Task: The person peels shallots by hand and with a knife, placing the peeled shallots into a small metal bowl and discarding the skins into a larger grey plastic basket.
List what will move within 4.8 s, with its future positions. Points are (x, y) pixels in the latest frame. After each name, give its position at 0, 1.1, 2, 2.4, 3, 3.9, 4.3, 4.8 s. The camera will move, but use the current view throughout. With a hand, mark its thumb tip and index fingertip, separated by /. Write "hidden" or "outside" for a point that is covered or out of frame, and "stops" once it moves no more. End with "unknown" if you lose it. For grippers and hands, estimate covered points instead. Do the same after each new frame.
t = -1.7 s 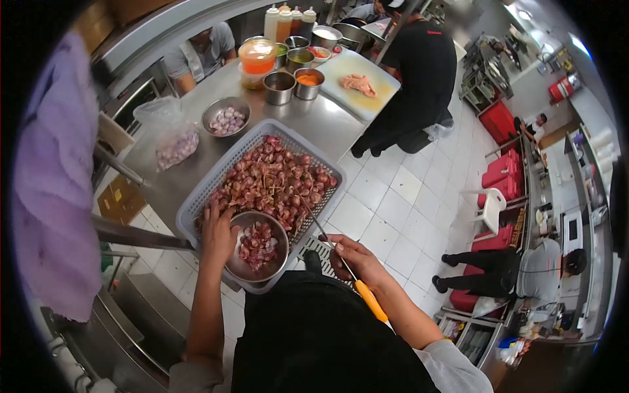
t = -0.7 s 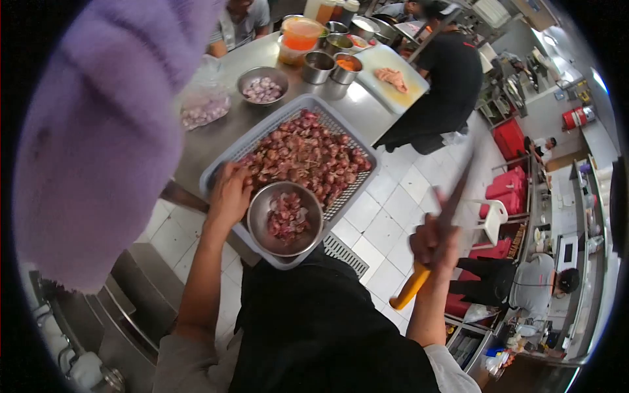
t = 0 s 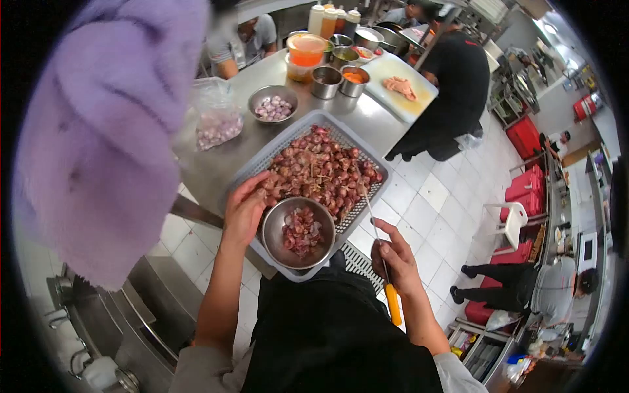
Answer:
knife with yellow handle: (380, 251) (328, 238) (316, 242) (344, 247) (320, 246) (322, 245) (341, 260) (337, 256)
small red shallot: (262, 194) (307, 228) (302, 233) (301, 224) (291, 225) (303, 238) (310, 234) (307, 230)
left hand: (264, 190)/(268, 172) (317, 226)/(316, 207) (301, 239)/(301, 224) (296, 231)/(297, 218) (293, 226)/(293, 213) (308, 241)/(307, 230) (303, 233)/(305, 221) (302, 234)/(297, 221)
right hand: (381, 245)/(373, 223) (333, 261)/(339, 220) (319, 240)/(321, 232) (339, 226)/(334, 223) (322, 254)/(319, 228) (322, 247)/(331, 234) (328, 234)/(331, 236) (326, 230)/(325, 230)

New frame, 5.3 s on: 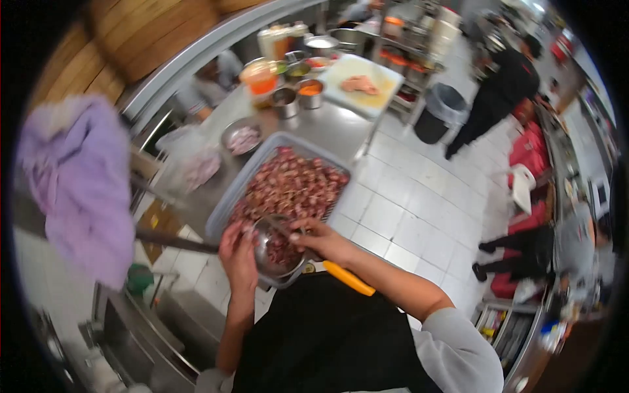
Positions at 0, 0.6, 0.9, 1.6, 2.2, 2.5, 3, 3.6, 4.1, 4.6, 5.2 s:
knife with yellow handle: (314, 255) (281, 250) (282, 248) (283, 247) (300, 246) (321, 242) (302, 255) (308, 260) (320, 259) (324, 251) (309, 264)
small red shallot: (247, 227) (254, 244) (250, 243) (257, 243) (265, 233) (267, 226) (262, 238) (266, 246) (271, 243) (257, 238) (266, 240)
left hand: (246, 233)/(239, 222) (260, 242)/(251, 228) (251, 243)/(247, 228) (257, 247)/(255, 230) (264, 235)/(258, 220) (264, 233)/(258, 215) (264, 240)/(256, 222) (266, 251)/(263, 230) (266, 249)/(266, 231) (259, 244)/(252, 227) (267, 248)/(259, 237)
right hand: (292, 238)/(291, 231) (283, 255)/(267, 224) (282, 256)/(265, 221) (288, 254)/(274, 231) (297, 240)/(279, 217) (306, 226)/(288, 207) (298, 251)/(282, 218) (302, 256)/(283, 239) (305, 245)/(285, 230) (308, 233)/(290, 222) (290, 250)/(272, 235)

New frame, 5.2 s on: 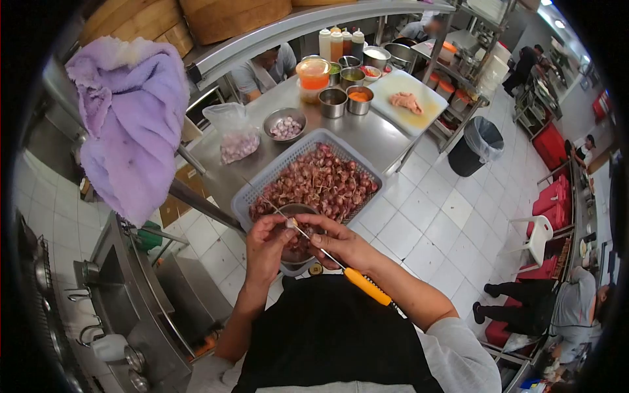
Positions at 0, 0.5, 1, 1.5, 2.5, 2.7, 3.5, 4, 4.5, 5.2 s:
knife with yellow handle: (326, 253) (322, 249) (330, 245) (337, 254) (385, 256) (379, 256) (382, 274) (322, 233) (320, 237) (328, 238)
small red shallot: (291, 223) (291, 225) (285, 226) (259, 227) hidden hidden hidden hidden hidden hidden
small red shallot: hidden hidden hidden hidden hidden hidden (283, 188) (287, 215) (290, 224) (315, 235)
left hand: (290, 230)/(285, 218) (295, 233)/(285, 219) (289, 233)/(277, 222) (260, 225)/(257, 217) (278, 165)/(275, 165) (274, 197)/(277, 191) (289, 190)/(287, 178) (296, 212)/(296, 198) (306, 223)/(304, 206) (323, 231)/(323, 215)
right hand: (313, 236)/(298, 219) (316, 237)/(302, 220) (320, 230)/(304, 216) (320, 231)/(309, 219) (387, 242)/(377, 239) (375, 237)/(366, 234) (369, 245)/(362, 237) (319, 242)/(320, 209) (320, 248)/(323, 213) (324, 239)/(333, 224)

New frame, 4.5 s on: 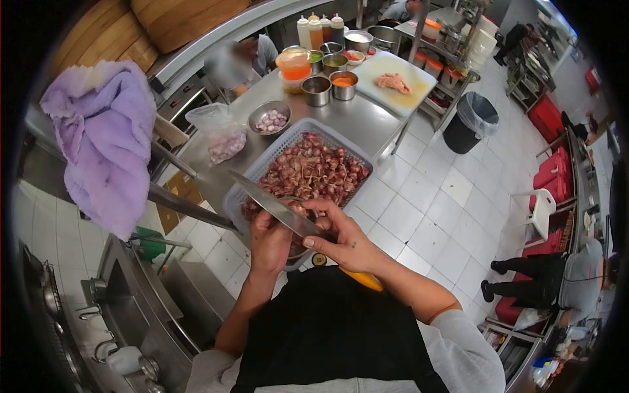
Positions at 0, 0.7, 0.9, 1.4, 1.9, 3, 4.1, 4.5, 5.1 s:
knife with yellow handle: (306, 231) (315, 230) (343, 240) (348, 236) (332, 226) (287, 236) (305, 223) (305, 221) (321, 244)
small red shallot: (275, 220) (301, 229) (309, 216) (316, 214) (299, 213) (263, 228) (282, 224) (281, 222) (262, 224)
left hand: (292, 218)/(288, 200) (309, 224)/(307, 207) (306, 218)/(310, 207) (309, 217)/(315, 204) (288, 213)/(290, 199) (267, 223)/(269, 213) (273, 227)/(280, 214) (273, 232)/(278, 215) (262, 234)/(263, 219)
right hand: (307, 242)/(307, 205) (311, 232)/(319, 216) (328, 213)/(326, 216) (335, 205)/(332, 210) (321, 201)/(320, 203) (287, 245)/(283, 213) (302, 208)/(295, 222) (304, 203)/(299, 217) (298, 219)/(297, 212)

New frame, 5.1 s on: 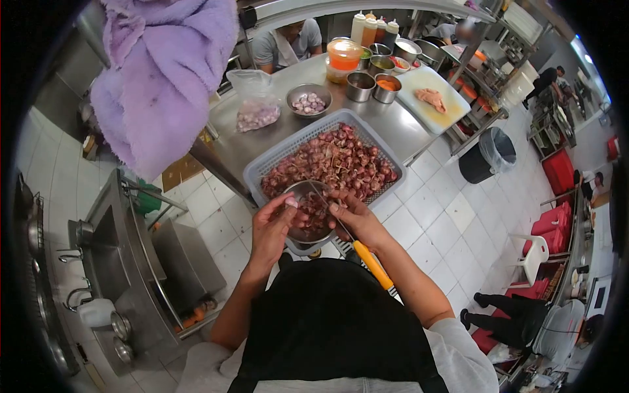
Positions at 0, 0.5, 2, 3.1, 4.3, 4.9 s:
knife with yellow handle: (348, 235) (320, 229) (346, 231) (329, 232) (338, 235) (339, 242)
small red shallot: (292, 201) (298, 210) (309, 212) (292, 212) (309, 210) (307, 215)
left hand: (290, 211)/(293, 196) (296, 211)/(304, 195) (304, 213)/(312, 202) (301, 212)/(302, 196) (304, 215)/(305, 201) (301, 218)/(305, 202)
right hand: (333, 205)/(329, 198) (320, 235)/(318, 204) (344, 217)/(326, 204) (327, 232)/(319, 208) (335, 225)/(321, 207) (334, 230)/(318, 214)

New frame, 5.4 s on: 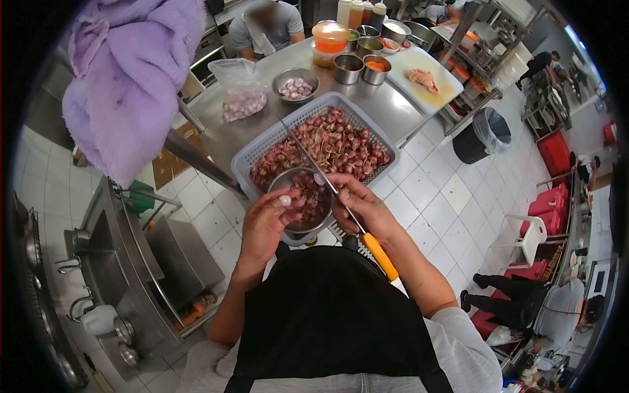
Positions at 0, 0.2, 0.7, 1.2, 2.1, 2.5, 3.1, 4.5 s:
knife with yellow handle: (344, 204) (339, 223) (386, 228) (397, 235) (396, 250) (397, 249) (325, 213) (335, 210)
small red shallot: (285, 200) (266, 200) hidden hidden hidden hidden hidden hidden
small red shallot: hidden hidden hidden hidden hidden (342, 127) (296, 200) (315, 190)
left hand: (278, 201)/(288, 188) (261, 192)/(269, 187) (279, 102)/(280, 99) (324, 124)/(328, 118) (341, 136)/(341, 121) (347, 137)/(344, 127) (303, 197)/(304, 184) (311, 190)/(315, 176)
right hand: (343, 193)/(325, 179) (325, 202)/(316, 191) (383, 205)/(372, 200) (399, 213)/(388, 208) (392, 220)/(386, 209) (393, 219)/(385, 208) (326, 222)/(324, 191) (328, 192)/(328, 187)

